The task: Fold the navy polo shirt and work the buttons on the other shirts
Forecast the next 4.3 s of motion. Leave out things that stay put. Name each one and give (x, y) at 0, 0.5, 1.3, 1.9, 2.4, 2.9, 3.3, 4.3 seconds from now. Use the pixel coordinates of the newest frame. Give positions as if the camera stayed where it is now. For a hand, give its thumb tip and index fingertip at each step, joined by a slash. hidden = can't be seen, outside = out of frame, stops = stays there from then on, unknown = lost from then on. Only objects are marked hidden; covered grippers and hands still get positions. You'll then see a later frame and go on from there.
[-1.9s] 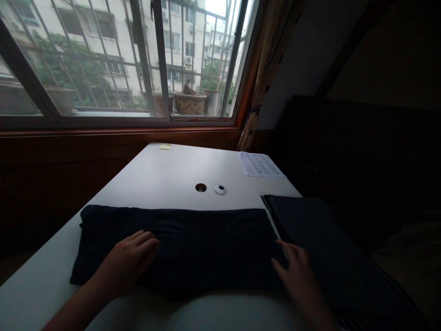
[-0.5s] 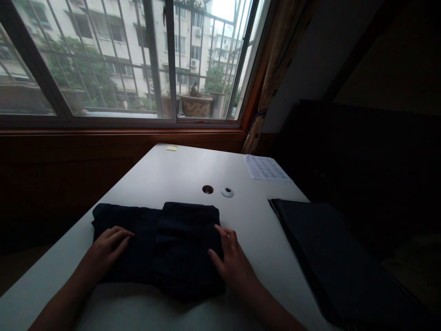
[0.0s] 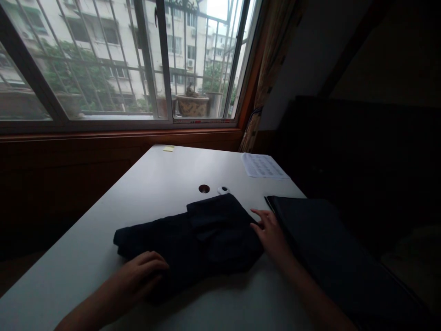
navy polo shirt: (192, 246) (205, 246) (204, 245) (207, 246) (196, 238) (182, 257) (184, 261) (196, 249)
left hand: (157, 274)/(168, 269) (195, 215)/(196, 208) (206, 207)/(205, 204) (207, 195)/(204, 192) (156, 191)/(156, 185) (137, 225)/(139, 222) (176, 217)/(178, 211) (225, 203)/(221, 187)
right hand: (253, 225)/(250, 213) (251, 259)/(245, 254) (244, 267)/(239, 261) (255, 256)/(252, 257) (187, 298)/(194, 299) outside/(159, 327) (212, 278)/(212, 271) (270, 270)/(261, 270)

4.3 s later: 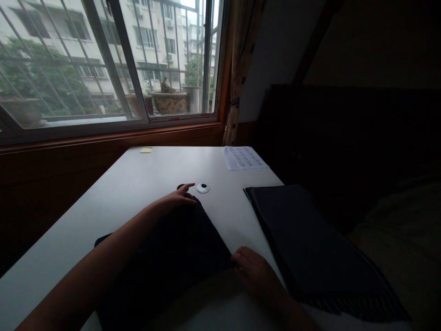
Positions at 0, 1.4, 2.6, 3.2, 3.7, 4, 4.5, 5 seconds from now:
left hand: (197, 202)/(196, 185) (195, 200)/(196, 194) (190, 222)/(195, 208) (148, 238)/(146, 235) (130, 233)/(131, 232) (120, 230)/(123, 223) (113, 244)/(117, 235) (117, 228)/(117, 235)
right hand: (242, 265)/(232, 266) (242, 268)/(233, 268) (228, 237)/(223, 240) (200, 209)/(196, 211) (200, 201)/(199, 203) (195, 208)/(192, 203) (199, 229)/(189, 222) (191, 291)/(184, 268)

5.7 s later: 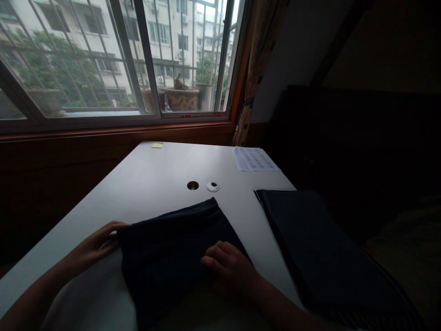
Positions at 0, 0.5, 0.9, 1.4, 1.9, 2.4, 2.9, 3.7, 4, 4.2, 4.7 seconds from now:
navy polo shirt: (179, 252) (179, 249) (176, 243) (179, 250) (180, 248) (185, 244) stops
left hand: (118, 240)/(129, 226) (121, 238)/(135, 229) (118, 214)/(126, 207) (118, 217)/(132, 211) (149, 214)/(149, 215) (140, 226)/(140, 223) (138, 224)/(146, 214) (164, 229)/(164, 208) (146, 222)/(150, 209) (151, 213)/(154, 207) (185, 205)/(183, 206)
right hand: (210, 270)/(202, 264) (212, 263)/(203, 260) (203, 274)/(197, 273) (201, 224)/(197, 213) (205, 203)/(202, 203) (208, 198)/(209, 196) (209, 193)/(206, 190) (203, 225)/(206, 206) (177, 281)/(169, 248) (179, 292)/(167, 269) (178, 289)/(172, 283)

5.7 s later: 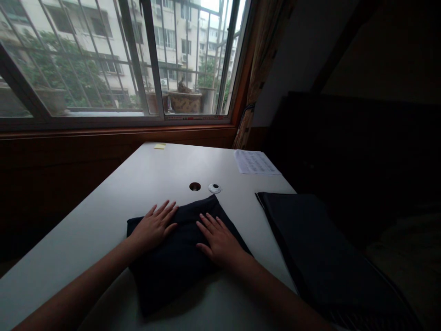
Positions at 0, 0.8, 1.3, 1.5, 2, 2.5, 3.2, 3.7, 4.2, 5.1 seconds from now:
navy polo shirt: (184, 248) (184, 250) (183, 250) (182, 250) (182, 252) (184, 251) (186, 248) (183, 249) (182, 250) (178, 260)
left hand: (176, 225)/(179, 208) (176, 238)/(180, 217) (147, 225)/(146, 209) (147, 225)/(146, 209) (173, 251)/(178, 230) (149, 234)/(147, 216) (160, 224)/(158, 207) (155, 224)/(155, 207) (156, 223)/(154, 207) (139, 255)/(143, 246)
right hand: (197, 245)/(196, 222) (197, 216)/(198, 200) (202, 211)/(203, 196) (178, 259)/(178, 231) (181, 267)/(182, 238) (229, 239)/(230, 221) (210, 205)/(212, 192) (153, 303)/(154, 262) (198, 289)/(193, 253) (231, 230)/(232, 215)

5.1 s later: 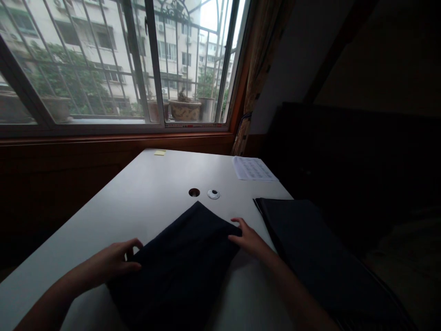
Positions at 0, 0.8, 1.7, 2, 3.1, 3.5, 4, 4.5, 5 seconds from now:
navy polo shirt: (178, 267) (202, 273) (318, 265) (331, 253) (323, 255) (327, 262) (323, 266) (322, 265) (319, 265)
left hand: (140, 261)/(143, 252) (175, 259)/(181, 228) (290, 256)/(275, 203) (299, 216)/(278, 196) (319, 288)/(320, 274) (324, 303)/(329, 292) (304, 234)/(299, 216) (284, 221)/(273, 206) (254, 222)/(251, 209)
right hand: (230, 236)/(231, 221) (235, 244)/(232, 226) (349, 232)/(353, 209) (340, 208)/(346, 197) (364, 266)/(353, 257) (382, 281)/(375, 277) (300, 218)/(293, 208) (299, 216)/(298, 211) (336, 285)/(320, 270)

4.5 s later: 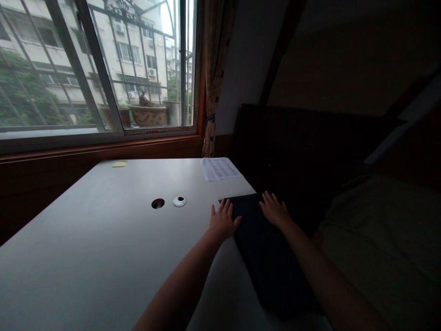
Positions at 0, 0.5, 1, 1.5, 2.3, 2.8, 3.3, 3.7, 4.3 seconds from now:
left hand: (242, 218)/(233, 204) (217, 224)/(215, 211) (167, 287)/(173, 257) (137, 311)/(146, 266) unknown
right hand: (255, 209)/(255, 204) (286, 269)/(275, 257) (242, 309)/(230, 281) (153, 313)/(154, 261) (152, 302)/(152, 257) unknown

